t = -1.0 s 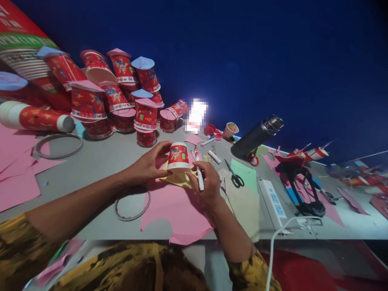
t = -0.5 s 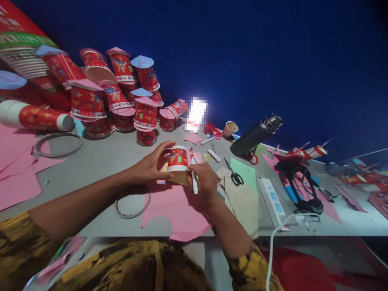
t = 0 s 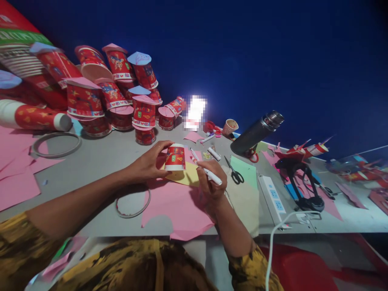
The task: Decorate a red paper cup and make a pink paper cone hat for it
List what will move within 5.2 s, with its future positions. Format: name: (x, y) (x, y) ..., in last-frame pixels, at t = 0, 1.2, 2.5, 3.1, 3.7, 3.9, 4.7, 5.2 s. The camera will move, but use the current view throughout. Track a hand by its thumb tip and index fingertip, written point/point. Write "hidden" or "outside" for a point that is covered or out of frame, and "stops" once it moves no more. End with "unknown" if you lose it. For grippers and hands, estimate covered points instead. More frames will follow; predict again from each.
white marker with red tip: (210, 175) (199, 181) (201, 181) (199, 180) (198, 180) (200, 180) (198, 180) (201, 180)
right hand: (200, 169)/(196, 167) (187, 175)/(185, 178) (187, 176)/(186, 179) (188, 175)/(186, 179) (186, 175)/(184, 179) (186, 176)/(185, 179) (184, 176)/(183, 180) (188, 174)/(185, 174)

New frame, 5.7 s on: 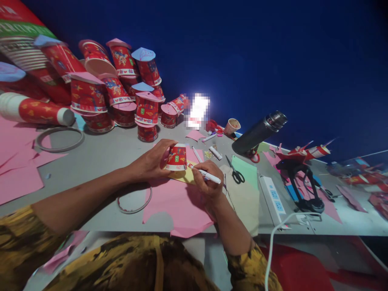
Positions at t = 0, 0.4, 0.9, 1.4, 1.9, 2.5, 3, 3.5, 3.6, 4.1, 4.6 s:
white marker with red tip: (207, 175) (204, 179) (202, 178) (204, 180) (201, 179) (208, 174) (212, 173) (211, 167) (208, 167) (194, 163) (194, 157)
left hand: (177, 170)/(179, 145) (178, 171)/(179, 146) (179, 172)/(180, 147) (179, 172)/(180, 146) (180, 172)/(182, 147) (178, 171)/(182, 147) (177, 171)/(181, 147) (179, 172)/(181, 146) (178, 171)/(181, 147) (180, 171)/(180, 147) (180, 161)/(176, 143)
right hand: (194, 169)/(193, 172) (190, 174)/(189, 177) (189, 172)/(188, 175) (190, 174)/(189, 179) (187, 174)/(187, 178) (194, 169)/(193, 174) (198, 168)/(197, 172) (201, 163)/(199, 161) (200, 162)/(198, 157) (186, 171)/(191, 150) (187, 172)/(190, 152)

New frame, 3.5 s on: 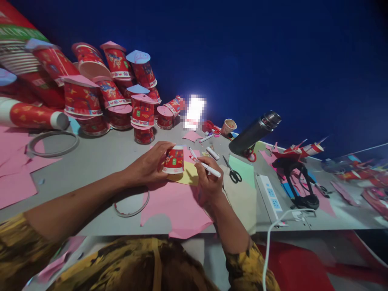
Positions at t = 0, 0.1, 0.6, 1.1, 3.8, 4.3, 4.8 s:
red paper cup: (174, 160) (174, 160) (173, 160) (171, 155) stops
white marker with red tip: (209, 168) (205, 167) (192, 164) (192, 158) (194, 165) stops
left hand: (176, 173)/(178, 148) (175, 173)/(178, 148) (177, 173)/(177, 149) (178, 162)/(172, 145) (169, 162)/(164, 139) (170, 163)/(166, 141) (170, 163)/(168, 141)
right hand: (198, 164)/(196, 162) (197, 163)/(195, 158) (184, 172)/(188, 152) (185, 173)/(187, 153) unknown

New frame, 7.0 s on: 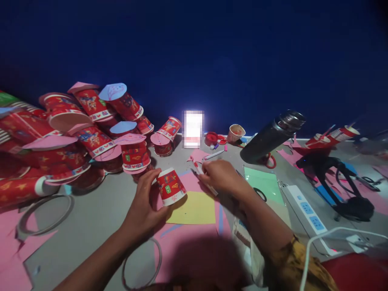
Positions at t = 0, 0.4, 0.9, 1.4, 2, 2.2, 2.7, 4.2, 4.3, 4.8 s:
white marker with red tip: (207, 184) (205, 186) (200, 191) (206, 187) stops
white marker with blue end: (208, 184) (208, 184) (205, 183) (201, 183) (210, 158) (208, 165) (214, 194) (205, 204) stops
left hand: (171, 200)/(161, 172) (179, 200)/(164, 173) (177, 198)/(162, 173) (180, 199)/(166, 174) (178, 197)/(164, 172) (179, 197)/(167, 172) (173, 204)/(168, 175) (170, 203)/(173, 177) stops
right hand: (203, 177)/(205, 175) (209, 154)/(204, 152) (195, 190)/(197, 184) (202, 193)/(209, 187) (208, 167)/(204, 153) (206, 178)/(200, 170) (199, 195)/(194, 193) (193, 203)/(190, 206) stops

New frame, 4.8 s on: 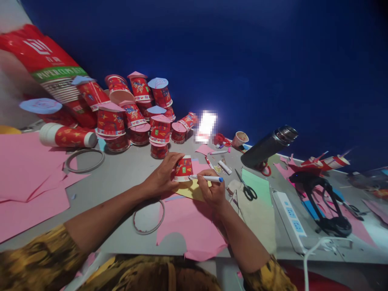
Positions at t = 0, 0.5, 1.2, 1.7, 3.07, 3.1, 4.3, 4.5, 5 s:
left hand: (177, 179)/(186, 156) (178, 180)/(187, 156) (178, 180)/(187, 156) (180, 180)/(188, 157) (184, 180)/(187, 157) stops
right hand: (200, 176)/(197, 179) (195, 178)/(194, 180) (196, 178)/(194, 181) (194, 180)/(192, 183) (199, 176)/(197, 180) (200, 176)/(198, 180) (193, 183)/(191, 183) (192, 183)/(190, 184) (194, 181)/(191, 182)

